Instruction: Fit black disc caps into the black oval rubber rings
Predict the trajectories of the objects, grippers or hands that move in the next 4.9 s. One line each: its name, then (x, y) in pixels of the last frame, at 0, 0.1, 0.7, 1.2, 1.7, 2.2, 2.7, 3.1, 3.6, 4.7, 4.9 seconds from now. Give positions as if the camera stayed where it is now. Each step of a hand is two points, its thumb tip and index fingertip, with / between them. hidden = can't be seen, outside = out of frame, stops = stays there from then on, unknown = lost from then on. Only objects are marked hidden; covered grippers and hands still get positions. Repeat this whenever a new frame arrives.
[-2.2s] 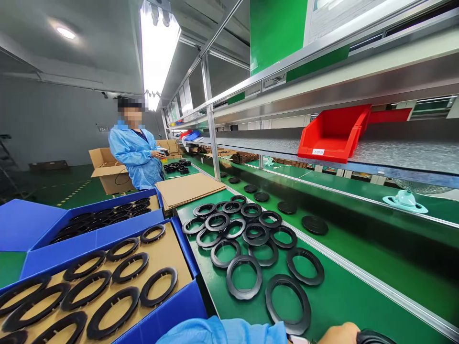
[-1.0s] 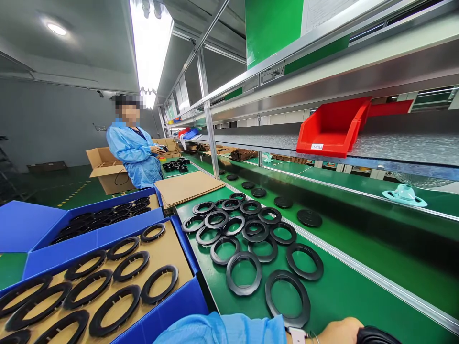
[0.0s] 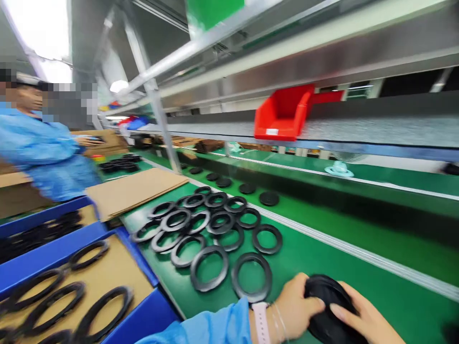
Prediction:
black ring with fitted disc cap: (330, 308) (329, 302) (356, 224) (366, 230) stops
black rubber ring: (267, 239) (267, 239) (267, 239) (267, 239) (327, 292) (335, 312) (322, 295) stops
black disc cap: hidden outside hidden hidden outside (438, 311) (349, 293) (350, 294) (351, 297) stops
left hand: (323, 310)/(315, 294) (319, 300)/(315, 290) (324, 295)/(316, 278) (294, 268)/(288, 244) (332, 309)/(331, 307) (353, 341)/(327, 305) (343, 329)/(320, 285) (342, 330)/(320, 285) (342, 329)/(321, 289) stops
right hand: (335, 300)/(323, 285) (339, 298)/(323, 285) (357, 232)/(354, 221) (395, 280)/(389, 261) outside (425, 311)/(422, 309) (346, 301)/(341, 300) (351, 305)/(345, 305) (350, 305)/(343, 308) (345, 304)/(334, 293) (343, 306)/(331, 285)

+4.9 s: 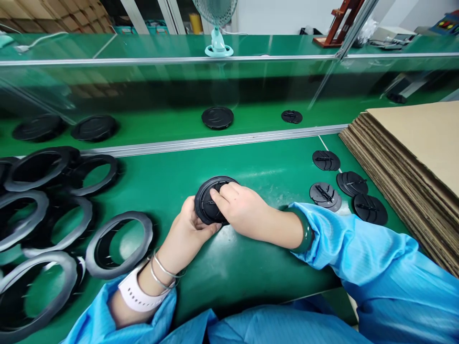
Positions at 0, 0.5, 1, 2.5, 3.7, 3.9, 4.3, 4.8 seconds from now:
black rubber ring: (217, 201) (215, 203) (217, 207) (222, 215) (217, 212) (218, 212) (216, 211) (215, 209)
black disc cap: (217, 201) (216, 203) (217, 207) (222, 214) (217, 212) (217, 211) (216, 210) (215, 208)
left hand: (223, 222)/(208, 202) (222, 222)/(203, 195) (214, 211)/(209, 198) (221, 217)/(212, 205) (215, 214)/(206, 204) (214, 211)/(206, 203) (211, 210)/(204, 201) (210, 208)/(203, 199)
right hand: (222, 204)/(211, 193) (224, 185)/(220, 180) (220, 193)/(228, 189) (236, 223)/(228, 202) (232, 214)/(225, 200) (226, 206)/(216, 200) (219, 197)/(220, 195) (215, 199)/(220, 195)

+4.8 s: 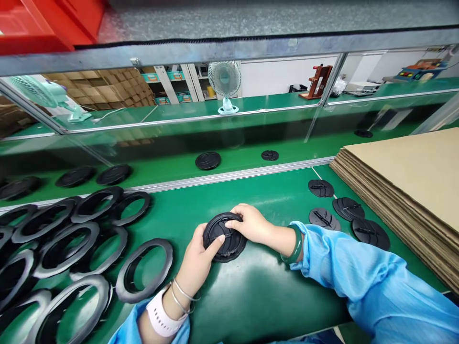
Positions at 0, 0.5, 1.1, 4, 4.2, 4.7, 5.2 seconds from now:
black rubber ring: (225, 237) (218, 237) (226, 153) (213, 162) stops
black disc cap: (225, 237) (218, 237) (226, 153) (213, 162) stops
black rubber ring: (144, 270) (144, 270) (144, 270) (144, 270) (144, 271) (219, 239) (211, 233)
black disc cap: (270, 155) (270, 155) (270, 155) (250, 169) (246, 179) (235, 184) (209, 221)
left hand: (221, 234)/(216, 227) (218, 232)/(211, 225) (223, 236)/(218, 222) (229, 289)/(229, 276) (177, 297)/(173, 268) (202, 228)/(208, 234) (212, 246)/(213, 241)
right hand: (226, 226)/(230, 223) (223, 241)/(225, 220) (239, 160)/(238, 153) (244, 162)/(246, 165) (241, 176)/(244, 175) (234, 184)/(234, 181) (209, 221)/(207, 220)

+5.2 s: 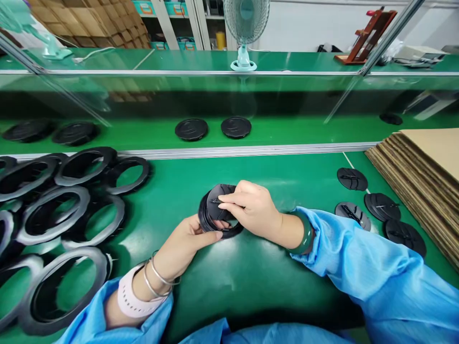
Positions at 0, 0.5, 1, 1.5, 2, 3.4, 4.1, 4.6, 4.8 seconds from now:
black rubber ring: (221, 214) (219, 207) (218, 206) (221, 205) (222, 208) (220, 220) (276, 129) (249, 144) (249, 144)
black disc cap: (222, 202) (223, 209) (221, 209) (228, 204) (226, 210) (220, 224) (276, 129) (249, 144) (249, 144)
left hand: (224, 231)/(224, 223) (228, 229)/(212, 203) (228, 229)/(212, 205) (227, 226)/(211, 208) (228, 229)/(213, 210) (219, 215)/(212, 202) (219, 212)/(214, 199) (230, 225)/(226, 216) (231, 227)/(227, 219)
right hand: (222, 204)/(219, 200) (221, 209)/(219, 208) (223, 208)/(224, 211) (224, 211)/(223, 211) (224, 211)/(224, 210) (219, 215)/(219, 200) (265, 147)/(272, 130) (226, 192)/(219, 175) (227, 190)/(222, 174)

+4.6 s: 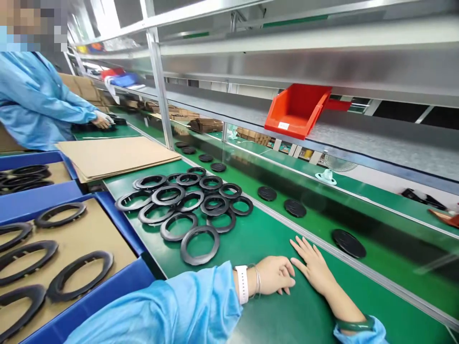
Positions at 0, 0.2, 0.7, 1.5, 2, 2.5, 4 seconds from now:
black rubber ring: (214, 204) (214, 204) (214, 204) (214, 203) (221, 198) (305, 291) (301, 292)
black rubber ring: hidden hidden hidden hidden (222, 201) (267, 294) (276, 304)
black rubber ring: hidden hidden hidden hidden (218, 203) (273, 245) (280, 241)
left hand: (297, 287)/(294, 277) (296, 290)/(294, 280) (294, 298)/(296, 287) (219, 201)/(225, 192) (233, 190)/(234, 188) (281, 290)/(303, 271) (217, 215)/(213, 214)
right hand: (294, 259)/(292, 242) (294, 257)/(293, 242) (297, 257)/(295, 244) (297, 257)/(294, 244) (298, 256)/(295, 245) (308, 255)/(304, 246) (307, 255)/(303, 248)

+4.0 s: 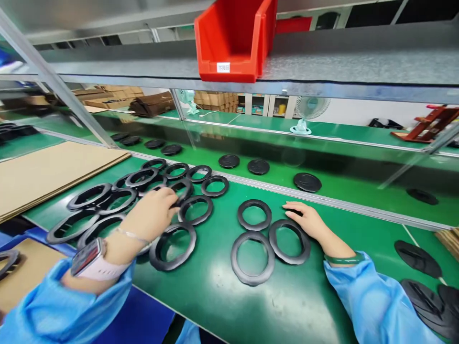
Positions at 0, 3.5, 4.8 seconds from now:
black rubber ring: (254, 215) (254, 215) (306, 215)
black rubber ring: (176, 192) (248, 243) (248, 243)
black rubber ring: hidden (237, 166) (270, 212)
left hand: (180, 209)/(178, 209) (231, 171)/(231, 170) (275, 239)/(281, 221)
right hand: (287, 213)/(283, 208) (313, 193)/(308, 193) (310, 204)/(308, 199)

